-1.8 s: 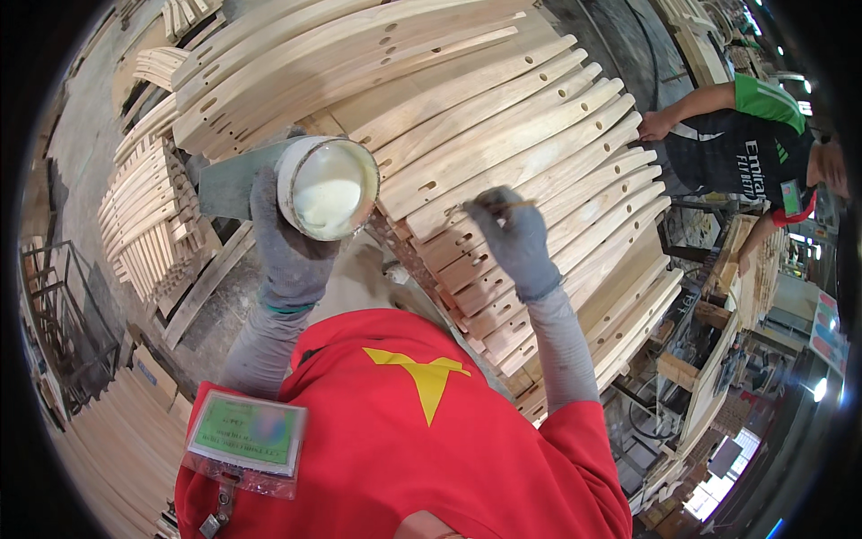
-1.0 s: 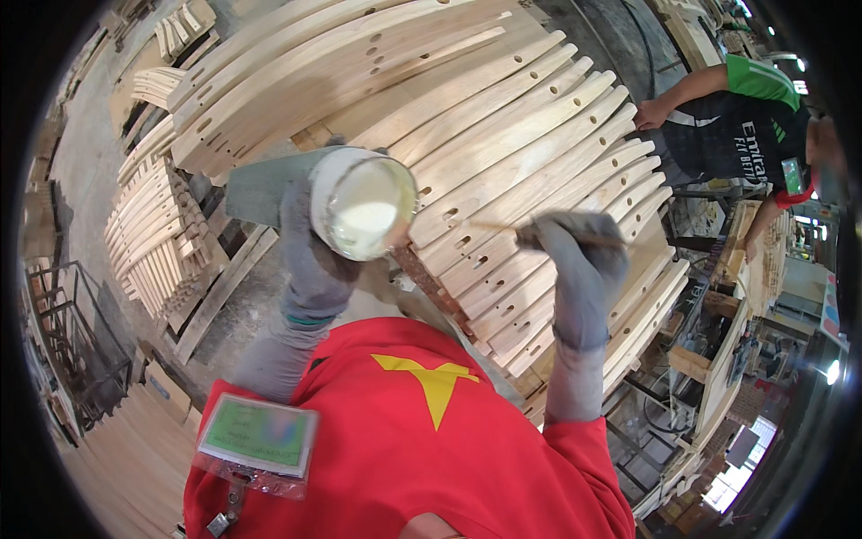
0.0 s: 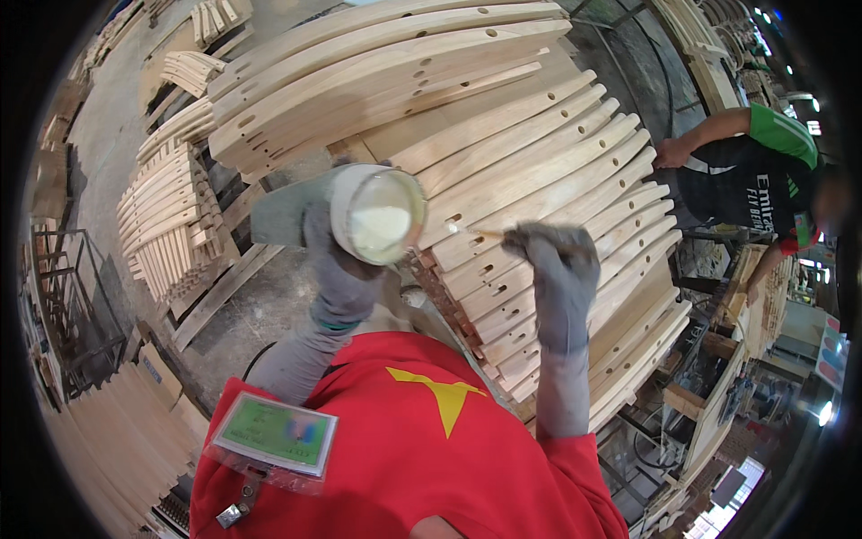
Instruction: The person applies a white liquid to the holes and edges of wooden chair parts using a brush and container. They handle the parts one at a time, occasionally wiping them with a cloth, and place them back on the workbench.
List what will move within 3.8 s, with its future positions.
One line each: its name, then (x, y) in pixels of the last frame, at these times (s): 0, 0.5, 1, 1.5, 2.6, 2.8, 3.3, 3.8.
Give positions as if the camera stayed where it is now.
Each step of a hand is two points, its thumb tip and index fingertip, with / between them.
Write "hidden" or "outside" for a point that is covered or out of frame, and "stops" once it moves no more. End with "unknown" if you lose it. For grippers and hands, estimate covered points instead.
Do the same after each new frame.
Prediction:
white glue cup with flat gray scraper: (377, 214) (341, 201) (344, 199) (365, 202) (583, 343) (588, 346) (493, 275) (456, 262)
thin wooden glue brush: (519, 239) (517, 197) (475, 216) (521, 209) (613, 429) (613, 439) (598, 316) (588, 308)
left hand: (336, 227)/(344, 178) (361, 221)/(318, 178) (324, 210)/(319, 174) (323, 205)/(339, 162) (527, 317)/(590, 264) (549, 324)/(588, 266) (471, 282)/(471, 226) (412, 257)/(434, 213)
right hand: (538, 242)/(538, 232) (514, 192)/(512, 189) (456, 217)/(468, 211) (505, 211)/(507, 203) (607, 437)/(627, 437) (609, 441)/(624, 437) (593, 312)/(591, 310) (587, 302)/(584, 300)

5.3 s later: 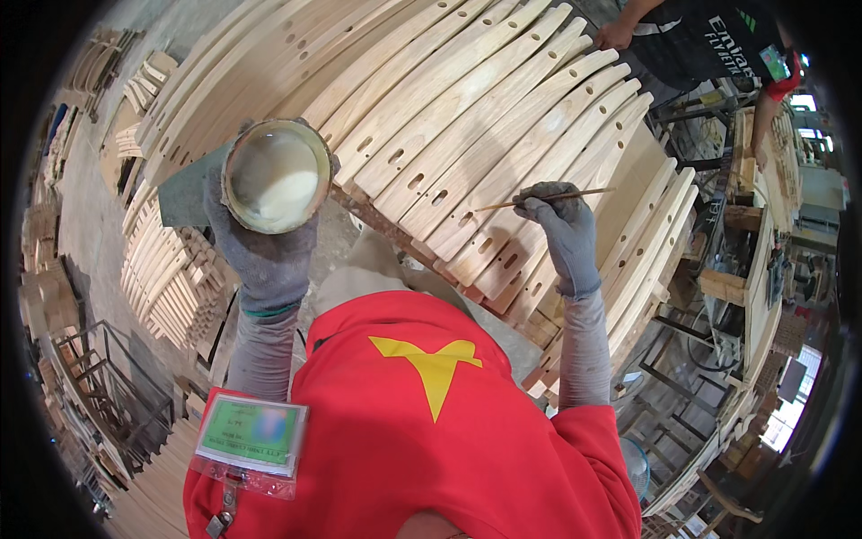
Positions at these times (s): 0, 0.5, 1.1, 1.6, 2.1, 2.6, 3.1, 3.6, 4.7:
white glue cup with flat gray scraper: (276, 177) (381, 132) (437, 37) outside outside outside (392, 12) (388, 6) outside
thin wooden glue brush: (541, 198) (637, 233) (599, 111) (451, 6) (450, 8) outside outside outside outside
left hand: (211, 188)/(249, 142) (288, 119)/(357, 82) outside outside outside outside outside outside outside
right hand: (537, 200)/(538, 190) (634, 235)/(650, 222) (530, 85)/(570, 62) (426, 23)/outside (453, 10)/(471, 3) outside outside outside outside

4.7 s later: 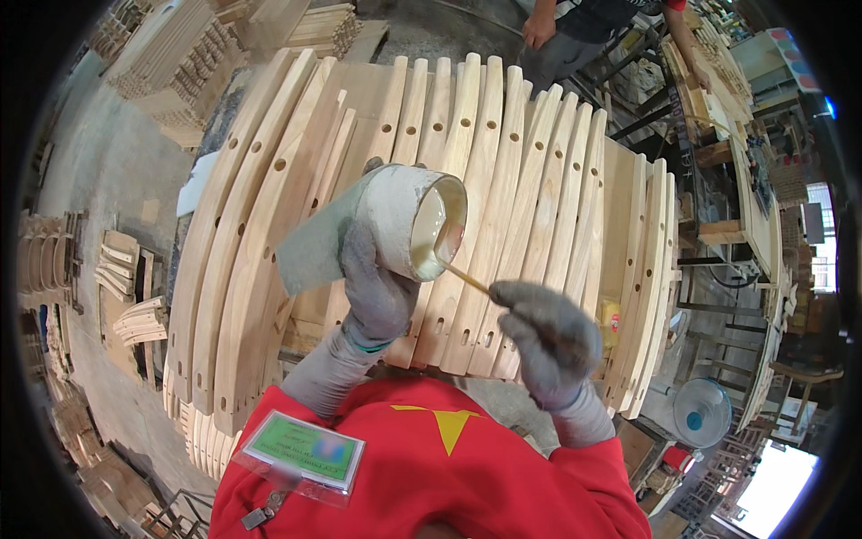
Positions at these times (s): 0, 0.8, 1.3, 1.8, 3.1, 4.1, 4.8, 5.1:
white glue cup with flat gray scraper: (414, 221) (367, 182) (339, 180) (340, 183) (455, 240) (345, 192) (400, 179) (490, 194)
thin wooden glue brush: (512, 303) (544, 105) (507, 74) (510, 83) (564, 335) (539, 95) (553, 93) (653, 216)
left hand: (342, 225)/(375, 179) (311, 175)/(341, 150) (296, 176)/(316, 157) (288, 176)/(316, 154) (377, 231)/(428, 177) (291, 188)/(318, 160) (372, 166)/(392, 142) (467, 179)/(480, 154)
right hand: (508, 321)/(512, 311) (545, 101)/(544, 104) (491, 80)/(503, 83) (494, 85)/(505, 87) (559, 350)/(581, 335) (525, 94)/(532, 96) (550, 99)/(550, 95) (641, 214)/(637, 204)

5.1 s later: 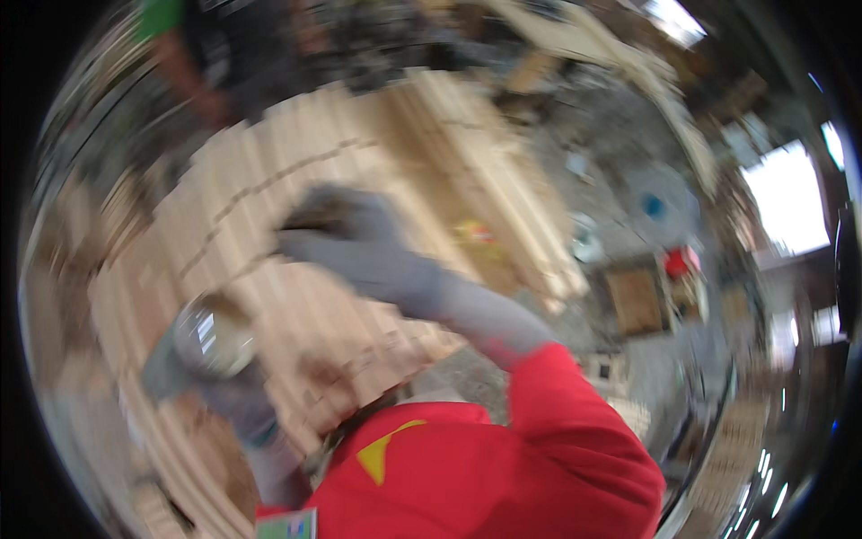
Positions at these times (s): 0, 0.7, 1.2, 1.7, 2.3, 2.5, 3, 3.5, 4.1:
white glue cup with flat gray scraper: (214, 336) (203, 408) (212, 377) (202, 374) (186, 383) (192, 383) (200, 379) (221, 398) (230, 392)
thin wooden glue brush: (310, 221) (287, 444) (286, 399) (273, 160) (260, 158) (258, 160) (268, 176) (313, 427) (335, 385)
left hand: (183, 355)/(188, 315) (178, 442)/(170, 389) (179, 399)/(182, 357) (172, 391)/(177, 355) (165, 405)/(164, 372) (168, 402)/(169, 371) (170, 399)/(172, 366) (195, 433)/(187, 380) (190, 428)/(192, 358)
right hand: (284, 245)/(286, 231) (319, 467)/(305, 456) (301, 398)/(295, 386) (264, 151)/(268, 152) (247, 170)/(260, 157) (245, 171)/(258, 157) (262, 181)/(260, 171) (319, 445)/(312, 432) (350, 396)/(343, 381)

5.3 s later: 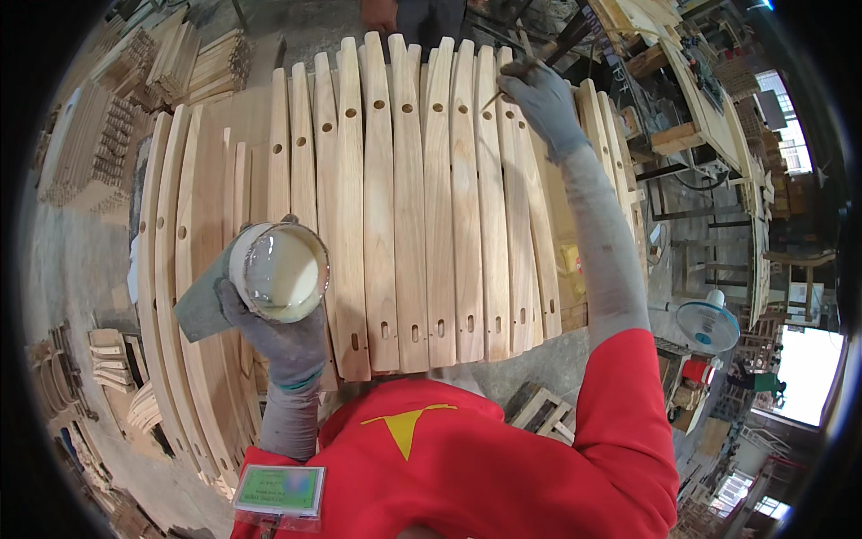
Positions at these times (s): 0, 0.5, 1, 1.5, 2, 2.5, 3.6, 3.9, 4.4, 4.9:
white glue cup with flat gray scraper: (279, 272) (253, 286) (252, 275) (231, 282) (411, 318) (565, 305) (667, 216) (639, 207) (633, 215) (633, 215)
thin wooden glue brush: (517, 77) (471, 73) (475, 79) (508, 73) (564, 363) (567, 356) (658, 323) (656, 338) (622, 253) (622, 253)
left hand: (220, 284)/(250, 231) (207, 291)/(231, 242) (205, 276)/(232, 225) (194, 313)/(220, 229) (438, 360)/(451, 289) (634, 309)/(635, 290) (692, 218)/(688, 216) (664, 187)/(659, 178) (719, 235)/(713, 214) (696, 354)/(689, 327)
right hand: (503, 78)/(502, 75) (452, 81)/(462, 78) (466, 76)/(474, 72) (521, 67)/(524, 63) (625, 398)/(641, 390) (668, 394)/(684, 391) (728, 334)/(728, 326) (711, 335)/(717, 326) (685, 284)/(687, 268) (695, 334)/(694, 323)

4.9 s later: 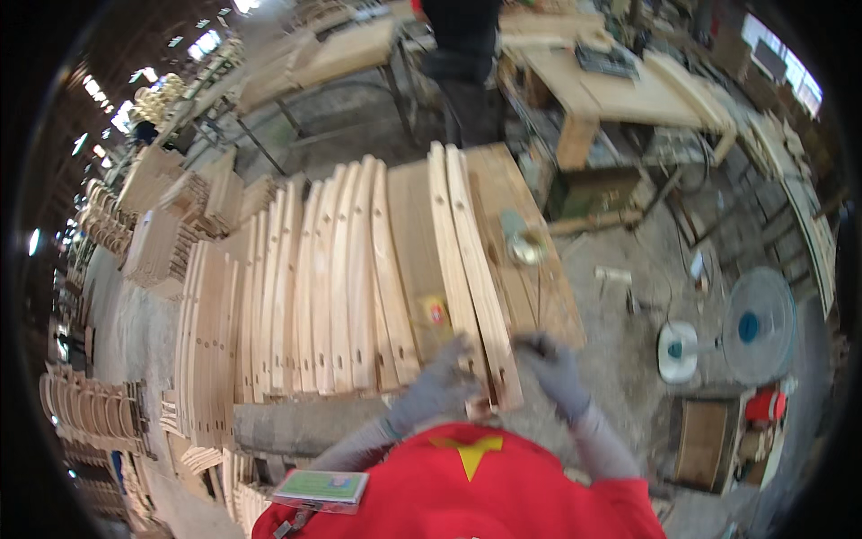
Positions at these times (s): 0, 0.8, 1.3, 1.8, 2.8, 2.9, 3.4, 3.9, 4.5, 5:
small yellow plastic packet: (434, 311) (434, 311) (434, 311) (434, 311) (434, 311) (434, 311) (434, 311) (434, 311) (437, 301) (388, 397)
gray work glove: hidden (304, 399) (310, 413) (308, 407) (314, 406) (317, 403) (326, 397) (349, 405) (333, 445) (349, 452)
left hand: (468, 374)/(464, 338) (271, 345)/(288, 331) (293, 354)/(313, 342) (281, 338)/(315, 344) (304, 339)/(332, 346) (305, 338)/(331, 344) (312, 331)/(341, 337) (328, 348)/(353, 348) (308, 410)/(325, 424) (333, 414)/(340, 402)
right hand: (519, 355)/(517, 340) (454, 471)/(433, 456) unknown

